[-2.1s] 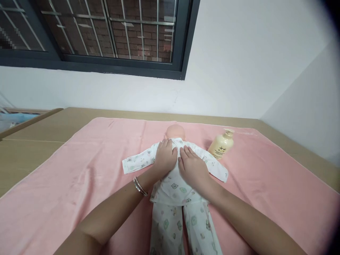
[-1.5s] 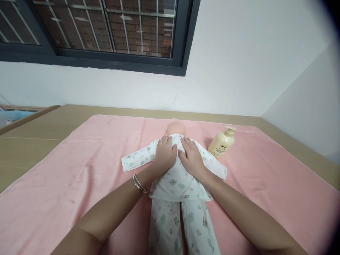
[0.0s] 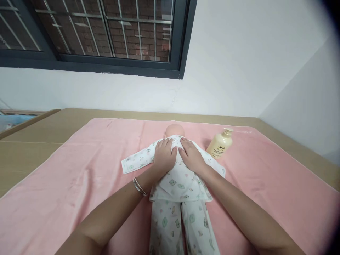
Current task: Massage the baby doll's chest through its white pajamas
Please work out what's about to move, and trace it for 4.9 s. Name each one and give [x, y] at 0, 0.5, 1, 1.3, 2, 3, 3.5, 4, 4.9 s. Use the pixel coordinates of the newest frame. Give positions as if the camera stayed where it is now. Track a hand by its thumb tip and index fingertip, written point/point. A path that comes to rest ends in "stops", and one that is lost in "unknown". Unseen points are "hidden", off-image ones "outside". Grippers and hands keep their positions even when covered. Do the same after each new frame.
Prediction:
left hand: [175, 147]/[173, 140] [175, 147]/[174, 140] [176, 150]/[175, 144] [176, 152]/[176, 150] [172, 148]/[173, 142] [169, 147]/[170, 137] [168, 149]/[167, 137] [170, 146]/[168, 138] [209, 114]/[216, 121]
right hand: [180, 148]/[178, 139] [180, 148]/[179, 139] [180, 148]/[179, 139] [181, 149]/[179, 141] [181, 150]/[179, 140] [177, 153]/[175, 140] [175, 157]/[171, 145] [176, 157]/[173, 146] [225, 137]/[222, 129]

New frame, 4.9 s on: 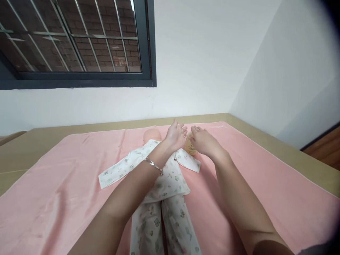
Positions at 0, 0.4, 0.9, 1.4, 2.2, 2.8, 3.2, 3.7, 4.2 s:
left hand: [174, 119]/[185, 123] [177, 124]/[187, 128] [154, 144]/[170, 146] [133, 142]/[154, 139] [140, 157]/[163, 146] [113, 147]/[141, 136] [148, 167]/[162, 158] [142, 146]/[146, 145] [139, 150]/[145, 147]
right hand: [192, 136]/[190, 129] [194, 133]/[193, 127] [188, 132]/[190, 131] [139, 174]/[131, 152] [138, 196]/[131, 158] outside/[74, 253] [145, 191]/[129, 163] [147, 162]/[139, 152] [149, 158]/[152, 147]

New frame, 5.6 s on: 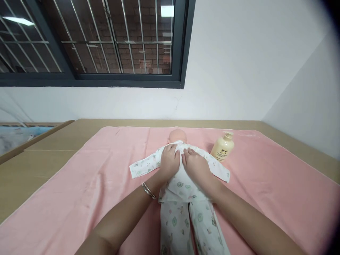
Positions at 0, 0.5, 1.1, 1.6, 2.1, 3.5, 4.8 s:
left hand: [176, 151]/[177, 145] [178, 154]/[176, 152] [178, 150]/[177, 145] [177, 150]/[179, 146] [177, 151]/[177, 148] [179, 151]/[177, 145] [177, 158]/[179, 157]
right hand: [184, 155]/[184, 149] [184, 151]/[184, 143] [185, 152]/[183, 154] [185, 150]/[184, 144] [185, 152]/[182, 146] [184, 152]/[185, 148] [186, 149]/[183, 143]

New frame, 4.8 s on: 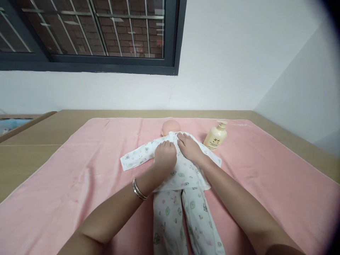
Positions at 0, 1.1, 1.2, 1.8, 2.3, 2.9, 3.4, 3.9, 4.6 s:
left hand: [169, 149]/[171, 148] [171, 143]/[170, 137] [170, 143]/[171, 137] [171, 144]/[171, 139] [172, 146]/[172, 143] [169, 142]/[169, 137] [167, 141]/[166, 134] [167, 141]/[166, 135] [193, 119]/[202, 121]
right hand: [179, 140]/[176, 134] [177, 144]/[175, 134] [176, 144]/[175, 135] [176, 145]/[178, 137] [177, 144]/[178, 138] [177, 142]/[176, 133] [174, 144]/[172, 135] [171, 147]/[167, 140] [220, 117]/[221, 107]

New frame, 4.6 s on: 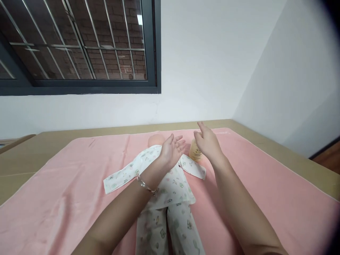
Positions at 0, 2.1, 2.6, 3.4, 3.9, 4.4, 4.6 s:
left hand: [173, 134]/[182, 136] [172, 162]/[186, 158] [132, 143]/[158, 136] unknown
right hand: [196, 131]/[197, 122] [163, 170]/[160, 143] outside/[134, 188] [176, 202]/[163, 176] [154, 166]/[144, 156] [156, 166]/[151, 157] [157, 163]/[151, 155]

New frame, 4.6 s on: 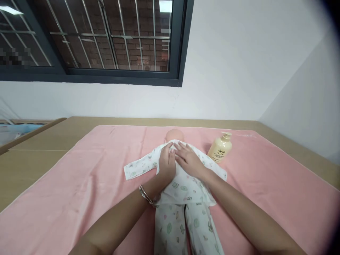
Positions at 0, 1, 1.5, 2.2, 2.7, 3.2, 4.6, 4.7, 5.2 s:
left hand: [171, 150]/[173, 143] [171, 153]/[173, 145] [175, 152]/[173, 145] [175, 154]/[176, 151] [175, 153]/[175, 145] [175, 154]/[174, 145] [180, 156]/[178, 153] [179, 156]/[178, 154] [175, 156]/[175, 146]
right hand: [177, 157]/[171, 149] [180, 153]/[181, 146] [180, 157]/[181, 149] [183, 152]/[181, 145] [181, 153]/[180, 144] [183, 153]/[181, 145] [183, 151]/[181, 145] [183, 152]/[181, 144] [183, 155]/[180, 147]

